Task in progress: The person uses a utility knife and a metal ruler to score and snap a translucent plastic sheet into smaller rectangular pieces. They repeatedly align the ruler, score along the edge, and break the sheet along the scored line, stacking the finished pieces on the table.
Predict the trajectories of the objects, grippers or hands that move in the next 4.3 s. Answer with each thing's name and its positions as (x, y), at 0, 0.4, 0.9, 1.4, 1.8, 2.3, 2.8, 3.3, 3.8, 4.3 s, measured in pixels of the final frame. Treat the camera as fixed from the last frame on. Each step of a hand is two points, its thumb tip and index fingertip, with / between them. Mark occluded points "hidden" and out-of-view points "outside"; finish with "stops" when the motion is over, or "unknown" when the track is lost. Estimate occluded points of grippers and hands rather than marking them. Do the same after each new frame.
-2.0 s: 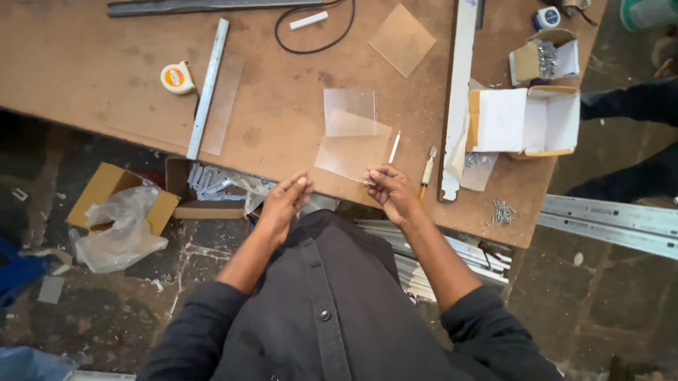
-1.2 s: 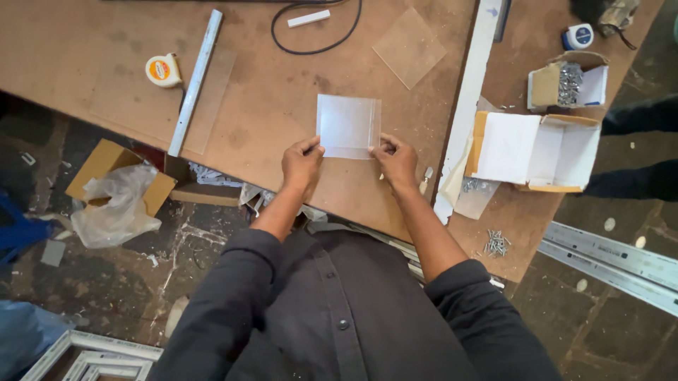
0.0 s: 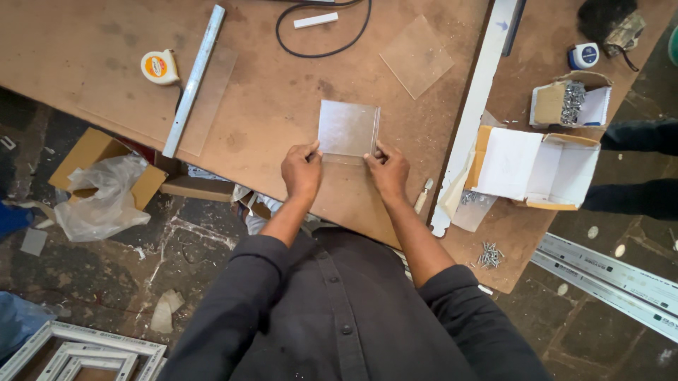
left hand: (319, 153)/(316, 143) (318, 153)/(316, 142) (317, 139)/(311, 129) (336, 110)/(338, 106) (333, 108)/(340, 106) (318, 131)/(314, 124) (319, 133)/(317, 125) (320, 134)/(317, 126) (339, 171)/(324, 127) (337, 169)/(332, 146)
right hand: (366, 156)/(378, 140) (365, 157)/(377, 141) (362, 161)/(376, 143) (342, 170)/(345, 156) (342, 167)/(345, 154) (370, 144)/(384, 131) (375, 142)/(379, 135) (376, 142)/(378, 133) (363, 123)/(364, 104) (355, 116)/(354, 103)

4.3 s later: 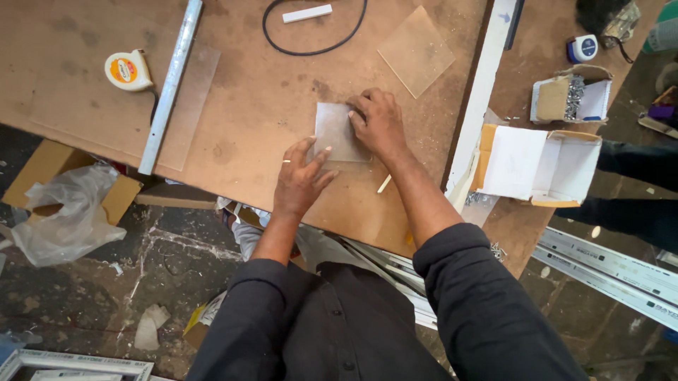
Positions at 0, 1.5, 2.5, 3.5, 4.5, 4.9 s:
clear square plastic sheet: (416, 52) (416, 52) (416, 52) (413, 49) (426, 70) (358, 164)
left hand: (334, 174)/(329, 149) (326, 150)/(313, 130) (314, 134)/(308, 128) (202, 261)/(193, 254) (218, 288)/(210, 276) (305, 172)/(309, 162)
right hand: (351, 116)/(350, 102) (385, 106)/(389, 94) (371, 131)/(374, 126) (399, 83)/(446, 32) (448, 76)/(451, 80) (386, 175)/(380, 177)

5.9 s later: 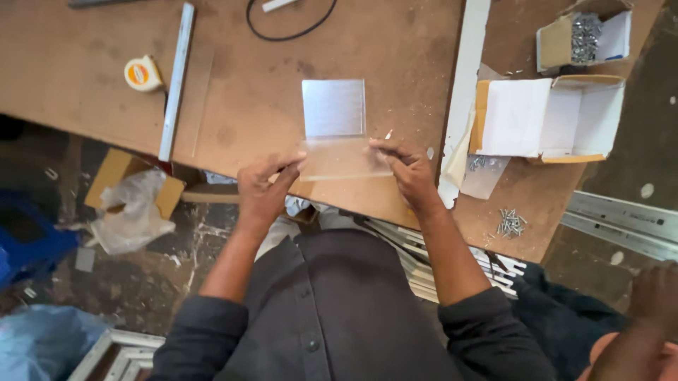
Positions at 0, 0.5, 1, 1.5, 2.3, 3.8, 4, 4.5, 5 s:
clear square plastic sheet: (345, 159) (338, 151) (341, 134) (340, 120) (340, 120) (339, 119) stops
left hand: (300, 165)/(301, 155) (298, 156)/(298, 142) (308, 142)/(306, 126) (311, 132)/(307, 114) (312, 135)/(308, 116) (320, 92)/(325, 85) (319, 92)/(323, 86) (319, 93)/(323, 87) (294, 116)/(291, 107)
right hand: (382, 157)/(375, 144) (372, 145)/(377, 126) (368, 130)/(370, 113) (368, 120)/(371, 103) (365, 124)/(368, 108) (342, 154)/(342, 142) (341, 150)/(342, 137) (340, 149)/(340, 135) (355, 135)/(370, 106)

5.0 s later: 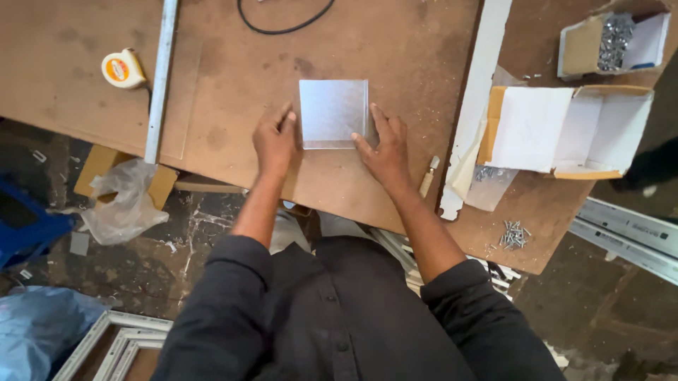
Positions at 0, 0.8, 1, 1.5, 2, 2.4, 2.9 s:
left hand: (290, 113)/(287, 103) (306, 126)/(302, 111) (306, 127)/(303, 112) (306, 126)/(302, 111) (306, 126)/(303, 110) (307, 125)/(302, 110) (248, 194)/(249, 187)
right hand: (356, 137)/(373, 106) (357, 131)/(367, 103) (357, 133)/(367, 103) (358, 137)/(368, 105) (358, 136)/(368, 103) (362, 133)/(371, 102) (396, 166)/(401, 156)

